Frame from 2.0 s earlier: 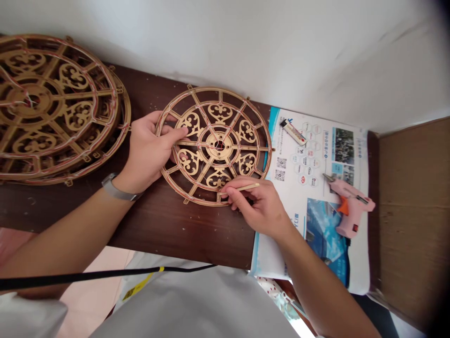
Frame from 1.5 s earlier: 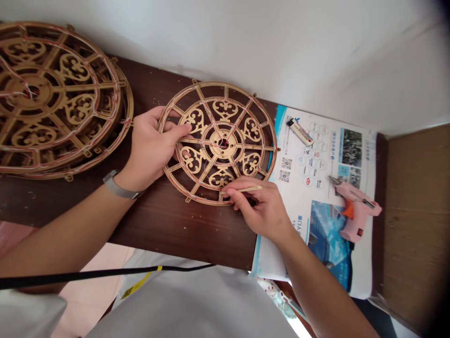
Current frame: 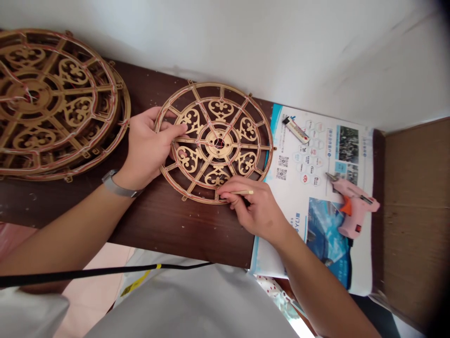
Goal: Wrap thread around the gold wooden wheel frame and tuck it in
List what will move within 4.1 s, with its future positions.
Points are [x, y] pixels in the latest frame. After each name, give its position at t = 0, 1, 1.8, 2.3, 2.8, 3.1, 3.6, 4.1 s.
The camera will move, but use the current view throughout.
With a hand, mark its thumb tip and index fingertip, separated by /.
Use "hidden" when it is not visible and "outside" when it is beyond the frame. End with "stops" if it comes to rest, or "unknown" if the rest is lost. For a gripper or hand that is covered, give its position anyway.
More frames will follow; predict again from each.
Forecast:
right hand: [224, 192]/[216, 197] [228, 194]/[221, 197] [231, 192]/[228, 196] [226, 196]/[222, 202] [224, 193]/[224, 200] [223, 192]/[223, 201] [216, 189]/[221, 202] [215, 188]/[223, 202]

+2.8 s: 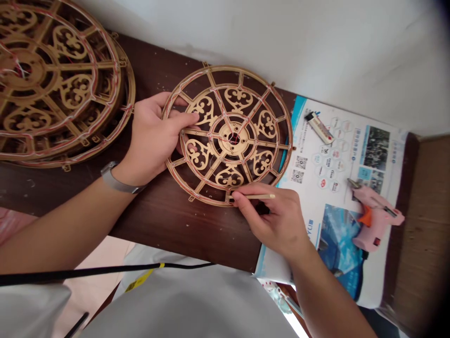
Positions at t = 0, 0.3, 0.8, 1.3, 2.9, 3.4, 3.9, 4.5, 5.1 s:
small gold wheel frame: [229, 137] [229, 137] [228, 138] [229, 139] [232, 145] [224, 140] [223, 138] stops
thin wooden stick: [253, 196] [251, 196] [249, 189] [248, 187] [327, 195] [307, 196] [259, 200] [253, 198] [249, 193]
right hand: [235, 194]/[234, 201] [233, 193]/[232, 203] [227, 191]/[230, 203] [225, 188]/[232, 203] [296, 183]/[293, 180] [279, 187]/[275, 188] [241, 198]/[240, 203] [236, 197]/[234, 202] [235, 192]/[231, 199]

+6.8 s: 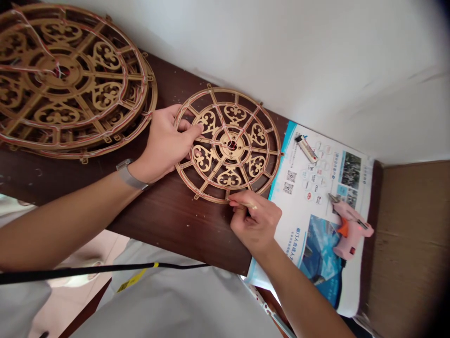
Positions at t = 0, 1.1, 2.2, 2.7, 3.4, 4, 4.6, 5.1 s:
thin wooden stick: [244, 205] [249, 195] [248, 190] [251, 190] [249, 189] [252, 189] [248, 191] [244, 188]
left hand: [216, 126]/[201, 122] [217, 125]/[202, 122] [206, 125]/[202, 118] stops
right hand: [244, 207]/[228, 204] [243, 196]/[231, 196] [238, 189]/[234, 197] [239, 190]/[234, 196] [237, 188]/[234, 199] [241, 187]/[236, 198] [235, 188]/[232, 201] [231, 188]/[236, 205]

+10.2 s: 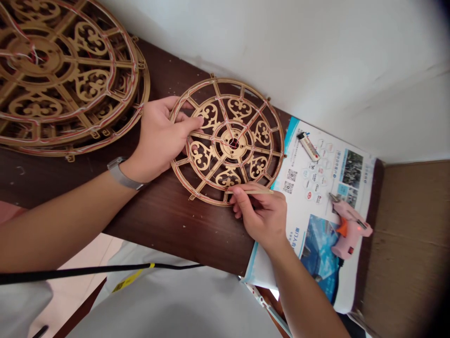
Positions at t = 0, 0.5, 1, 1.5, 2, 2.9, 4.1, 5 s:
right hand: [235, 188]/[228, 199] [230, 190]/[226, 199] [228, 190]/[233, 207] [238, 189]/[229, 197] [234, 193]/[226, 196] [239, 193]/[236, 195] [237, 192]/[231, 195] [232, 193]/[231, 206]

